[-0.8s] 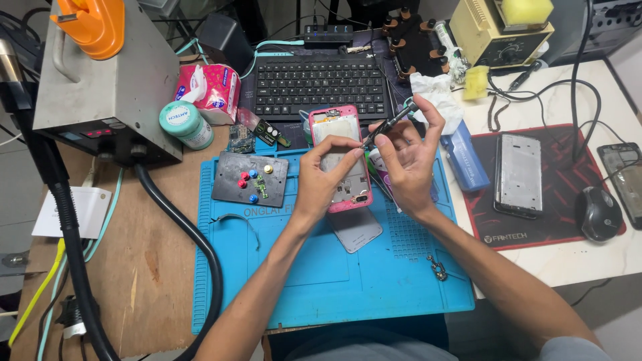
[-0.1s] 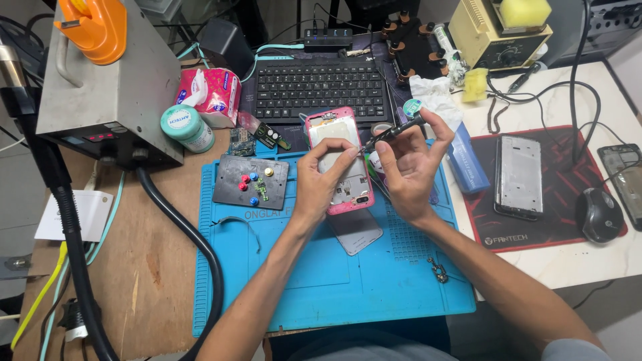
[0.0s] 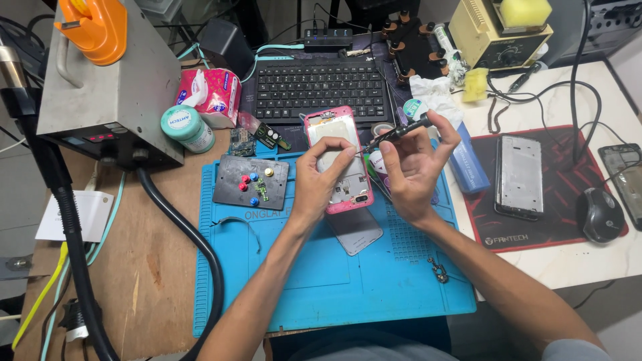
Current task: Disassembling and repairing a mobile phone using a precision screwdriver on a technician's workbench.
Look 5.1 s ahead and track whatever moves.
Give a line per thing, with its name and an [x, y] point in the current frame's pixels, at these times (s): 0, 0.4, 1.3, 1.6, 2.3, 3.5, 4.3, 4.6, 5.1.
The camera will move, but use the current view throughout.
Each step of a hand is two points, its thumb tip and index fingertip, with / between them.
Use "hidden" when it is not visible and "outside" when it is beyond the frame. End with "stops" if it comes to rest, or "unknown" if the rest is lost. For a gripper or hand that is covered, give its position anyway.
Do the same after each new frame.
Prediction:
pink opened phone frame: [339, 160] [343, 162] [343, 163] [342, 162] [354, 169] [316, 127] stops
black precision screwdriver: [395, 133] [400, 133] [402, 132] [398, 132] [405, 149] [393, 154] [388, 159] [404, 146] [386, 149]
left hand: [356, 149]/[354, 147] [360, 150]/[358, 148] [361, 152]/[360, 149] [358, 150]/[358, 148] [363, 156]/[347, 118] [321, 134]/[271, 105] [329, 146]/[268, 110] [331, 148]/[268, 114] [334, 152]/[275, 111]
right hand: [386, 143]/[435, 113] [392, 142]/[444, 116] [394, 141]/[445, 117] [388, 142]/[437, 112] [393, 152]/[442, 146] [383, 158]/[425, 151] [377, 165]/[414, 163] [394, 151]/[436, 148] [377, 155]/[410, 147]

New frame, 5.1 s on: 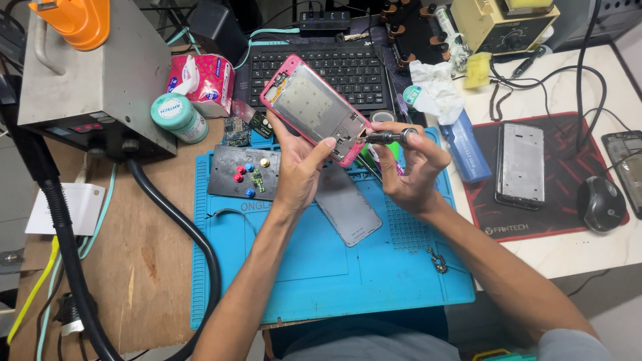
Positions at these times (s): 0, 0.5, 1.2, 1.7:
left hand: [332, 141]/[269, 98] [336, 142]/[275, 101] [337, 143]/[276, 102] [337, 141]/[276, 111]
right hand: [377, 144]/[411, 136] [382, 145]/[410, 135] [400, 134]/[414, 126] [402, 136]/[414, 131]

